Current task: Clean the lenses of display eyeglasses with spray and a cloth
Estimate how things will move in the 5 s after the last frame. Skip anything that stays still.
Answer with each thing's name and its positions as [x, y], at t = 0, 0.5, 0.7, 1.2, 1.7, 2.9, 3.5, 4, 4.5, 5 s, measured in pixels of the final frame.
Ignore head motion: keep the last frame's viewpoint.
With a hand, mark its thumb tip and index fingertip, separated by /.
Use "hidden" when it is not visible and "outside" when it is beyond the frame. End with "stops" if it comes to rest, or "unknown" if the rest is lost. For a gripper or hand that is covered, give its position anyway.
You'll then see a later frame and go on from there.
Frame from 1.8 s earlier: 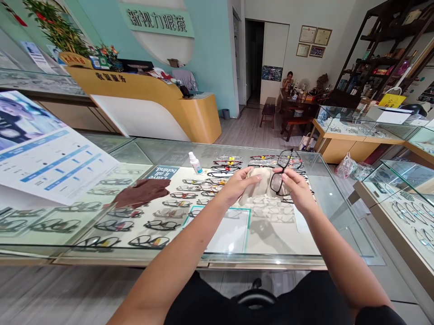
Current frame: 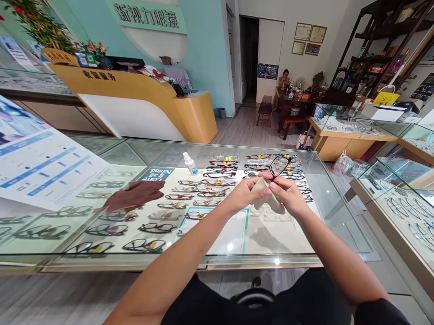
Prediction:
black-framed eyeglasses with tag: [275, 171] [274, 170] [273, 169] [272, 169] [271, 171] [276, 169] [269, 181] stops
beige cleaning cloth: [267, 196] [263, 195] [262, 195] [264, 195] [259, 199] [266, 192] [255, 186] [255, 188] stops
left hand: [274, 189]/[270, 189] [276, 190]/[270, 183] [275, 187]/[269, 181] [266, 176]/[269, 181] [268, 177]/[267, 181] [263, 172]/[267, 184] [249, 160]/[256, 168] [264, 176]/[261, 169] [268, 181]/[260, 180] [270, 189]/[262, 180]
right hand: [269, 184]/[263, 188] [273, 177]/[263, 185] [270, 180]/[257, 183] [268, 181]/[260, 186] [268, 180]/[256, 180] [277, 176]/[264, 178] [269, 182]/[267, 194] [267, 183]/[266, 195] [267, 185]/[266, 196] [266, 183]/[270, 196]

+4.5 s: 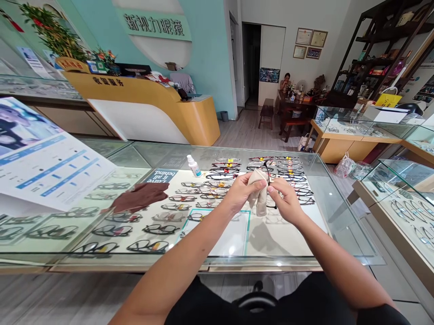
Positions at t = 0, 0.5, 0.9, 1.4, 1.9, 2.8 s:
black-framed eyeglasses with tag: [269, 183] [268, 185] [267, 188] [269, 189] [270, 193] [272, 193]
beige cleaning cloth: [258, 190] [258, 192] [260, 195] [259, 194] [259, 197] [264, 198]
left hand: [270, 183]/[262, 182] [271, 191]/[264, 182] [268, 179]/[259, 183] [271, 191]/[262, 178] [272, 192]/[263, 184] [263, 179]/[261, 186]

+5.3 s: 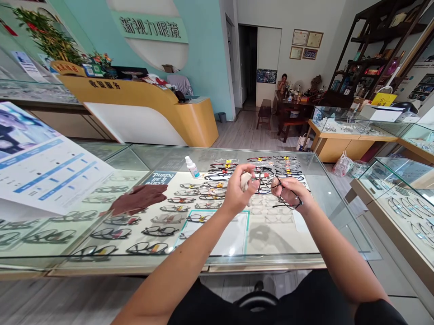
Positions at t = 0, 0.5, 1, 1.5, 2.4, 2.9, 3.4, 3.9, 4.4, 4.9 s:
black-framed eyeglasses with tag: [275, 185] [275, 189] [270, 170] [269, 116] [270, 126] [273, 127] [277, 126] [276, 118] [270, 116] [269, 108]
beige cleaning cloth: [245, 181] [247, 186] [238, 175] [207, 128] [209, 136] [209, 139] [215, 139] [222, 128] [216, 125] [220, 123]
left hand: [260, 179]/[254, 168] [274, 195]/[263, 172] [259, 174]/[244, 160] [259, 112]/[221, 98] [259, 135]/[229, 114] [257, 135]/[229, 115] [266, 137]/[233, 121] [265, 128]/[237, 110] [262, 120]/[232, 101] [259, 116]/[233, 91]
right hand: [280, 180]/[277, 194] [277, 186]/[279, 200] [294, 158]/[305, 179] [301, 131]/[307, 118] [289, 141]/[300, 118] [295, 142]/[303, 121] [302, 140]/[309, 115] [295, 134]/[305, 113] [289, 128]/[299, 117] [287, 125]/[301, 102]

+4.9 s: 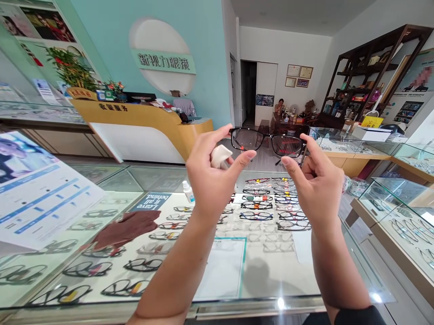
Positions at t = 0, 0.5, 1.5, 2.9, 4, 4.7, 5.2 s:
left hand: [258, 150]/[234, 127] [257, 150]/[231, 128] [255, 148]/[236, 131] [253, 149]/[231, 131] [255, 151]/[230, 130] [255, 151]/[230, 130] [246, 148]/[228, 130]
right hand: [285, 156]/[297, 134] [283, 154]/[295, 131] [284, 154]/[292, 133] [282, 155]/[289, 137] [278, 155]/[281, 142] [276, 157]/[278, 144] [278, 154]/[284, 138]

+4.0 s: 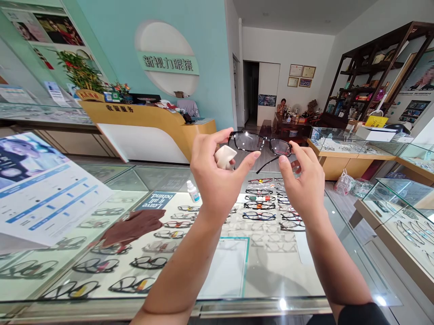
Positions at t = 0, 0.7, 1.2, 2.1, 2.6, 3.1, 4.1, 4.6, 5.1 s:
beige cleaning cloth: [225, 157] [227, 157] [220, 152] [223, 153] [225, 155] [229, 157] [231, 163] [231, 162] [235, 162]
left hand: [258, 151]/[234, 131] [258, 152]/[234, 131] [249, 148]/[231, 130] [251, 148]/[233, 132] [251, 149]/[234, 128] [258, 149]/[231, 126] [266, 161]/[228, 132] [267, 160]/[229, 130] [270, 162]/[233, 129]
right hand: [281, 155]/[284, 143] [279, 157]/[281, 144] [281, 154]/[287, 139] [283, 154]/[290, 136] [284, 155]/[293, 131] [280, 159]/[293, 128] [307, 145]/[302, 137] stops

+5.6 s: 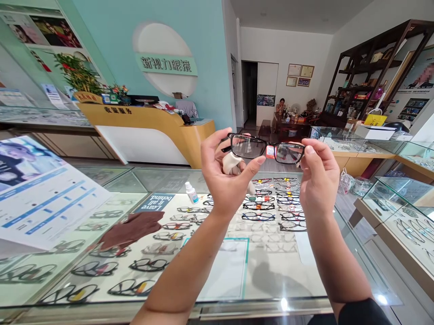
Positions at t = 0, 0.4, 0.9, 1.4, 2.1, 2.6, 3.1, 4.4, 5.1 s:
black-framed eyeglasses with tag: [268, 149] [266, 153] [281, 154] [281, 157] [277, 150] [257, 214] [255, 225] [259, 227] [259, 227]
beige cleaning cloth: [232, 164] [230, 167] [244, 195] [249, 201] [248, 203] [230, 190] [241, 202] [239, 206] [235, 212]
dark blue-framed eyeglasses: hidden hidden hidden hidden hidden hidden [258, 199] [257, 200] [264, 178]
left hand: [269, 164]/[230, 132] [269, 163]/[228, 138] [257, 149]/[260, 153] [275, 161]/[272, 179] [280, 160]/[274, 181] [234, 190]/[232, 192] [244, 203]/[241, 206] [243, 211]/[238, 214] [255, 196]/[248, 198]
right hand: [305, 146]/[303, 143] [303, 147]/[300, 144] [275, 170]/[276, 139] [271, 173]/[270, 159] [276, 166]/[275, 159] [259, 218]/[260, 211] [258, 230]/[260, 224] [291, 190]/[287, 187] [277, 196]/[277, 194]

